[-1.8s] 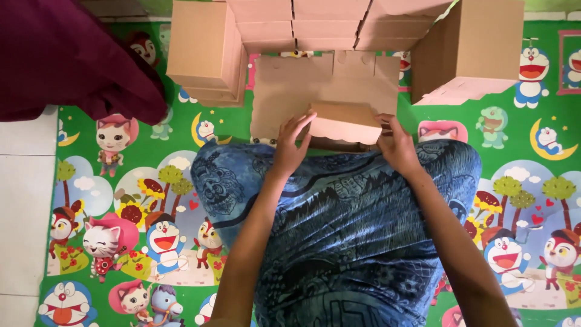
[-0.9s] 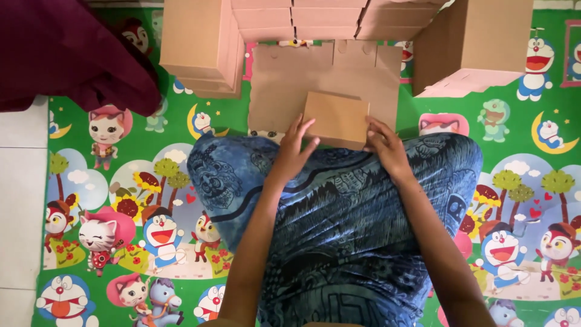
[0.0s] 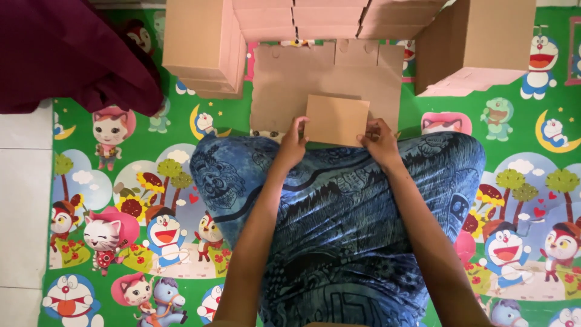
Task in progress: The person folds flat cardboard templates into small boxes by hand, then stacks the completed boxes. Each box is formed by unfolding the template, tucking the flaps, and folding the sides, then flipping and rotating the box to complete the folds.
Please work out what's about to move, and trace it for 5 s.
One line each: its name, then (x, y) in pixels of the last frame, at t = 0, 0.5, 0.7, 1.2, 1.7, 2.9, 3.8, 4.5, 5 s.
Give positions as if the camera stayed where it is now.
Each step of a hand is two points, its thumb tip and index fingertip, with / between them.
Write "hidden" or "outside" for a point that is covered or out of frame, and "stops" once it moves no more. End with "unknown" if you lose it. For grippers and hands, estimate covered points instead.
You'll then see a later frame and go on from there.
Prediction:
small folded cardboard box: (337, 120) (333, 119) (323, 113) (176, 9) outside (186, 21) stops
left hand: (308, 137)/(309, 117) (320, 119)/(301, 115) (308, 117)/(289, 118) (175, 41)/(123, 45) (191, 27)/(141, 22) (290, 94)/(260, 68) (282, 117)/(259, 105) stops
right hand: (359, 135)/(367, 122) (361, 132)/(363, 119) (360, 129)/(360, 119) (355, 141)/(351, 128) (349, 145)/(346, 131) (386, 112)/(408, 97) (384, 113)/(391, 84) (382, 103)/(389, 81) (380, 102)/(388, 81)

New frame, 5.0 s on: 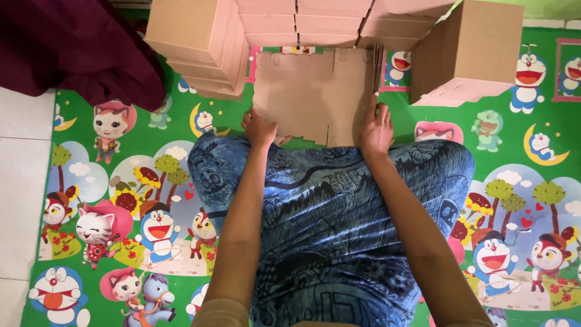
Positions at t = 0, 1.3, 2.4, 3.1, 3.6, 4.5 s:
flat die-cut cardboard template: (318, 97) (317, 100) (306, 99) (306, 105) (304, 95) (289, 94)
left hand: (274, 123)/(252, 109) (274, 126)/(251, 112) (298, 125)/(252, 105) (298, 127)/(253, 108) (295, 107)/(251, 93) (277, 88)/(248, 94)
right hand: (368, 111)/(376, 92) (367, 113)/(373, 95) (338, 118)/(343, 99) (337, 102)/(342, 88) (348, 105)/(366, 93) (293, 110)/(300, 82)

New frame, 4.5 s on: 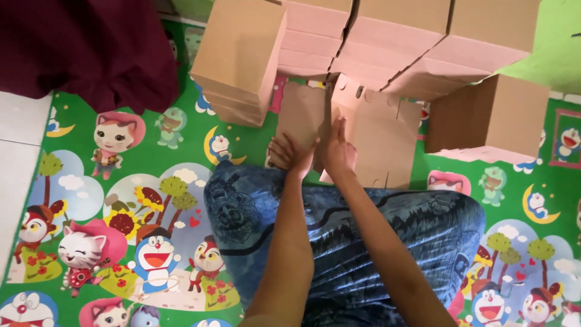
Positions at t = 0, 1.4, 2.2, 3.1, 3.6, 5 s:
flat die-cut cardboard template: (327, 132) (332, 135) (343, 132) (355, 140) (351, 140) (343, 138)
left hand: (321, 129)/(283, 126) (330, 151)/(295, 132) (334, 152)/(327, 144) (317, 159)/(309, 142) (300, 156)/(277, 142) (292, 156)/(300, 119)
right hand: (326, 147)/(337, 120) (342, 202)/(326, 181) (359, 186)/(361, 171) (378, 176)/(388, 151) (381, 183)/(383, 159) (374, 188)/(368, 163)

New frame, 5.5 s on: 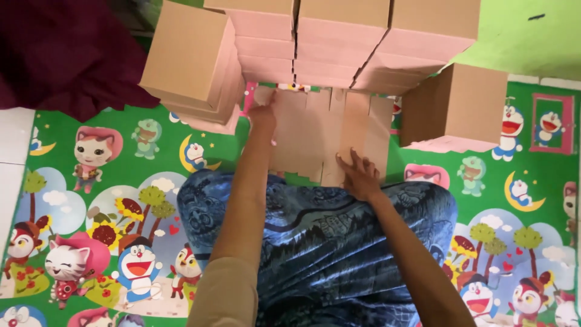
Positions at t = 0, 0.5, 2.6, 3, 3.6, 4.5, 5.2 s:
flat die-cut cardboard template: (314, 135) (310, 127) (340, 128) (342, 126) (341, 123) (322, 131) (316, 132)
left hand: (271, 119)/(272, 111) (259, 152)/(260, 114) (326, 98)/(329, 79) (333, 120)/(336, 100) (332, 190)/(327, 168) (332, 185)/(328, 166) (323, 160)/(315, 144)
right hand: (345, 183)/(337, 155) (345, 177)/(338, 150) (348, 166)/(350, 136) (347, 176)/(346, 138) (340, 171)/(348, 141) (390, 156)/(389, 160) (368, 167)/(369, 168)

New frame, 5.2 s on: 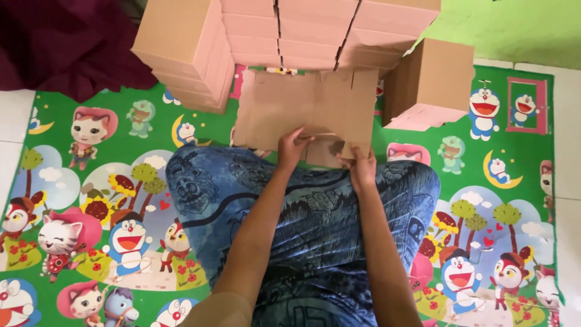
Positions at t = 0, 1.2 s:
right hand: (357, 144)/(359, 146) (333, 161)/(347, 140)

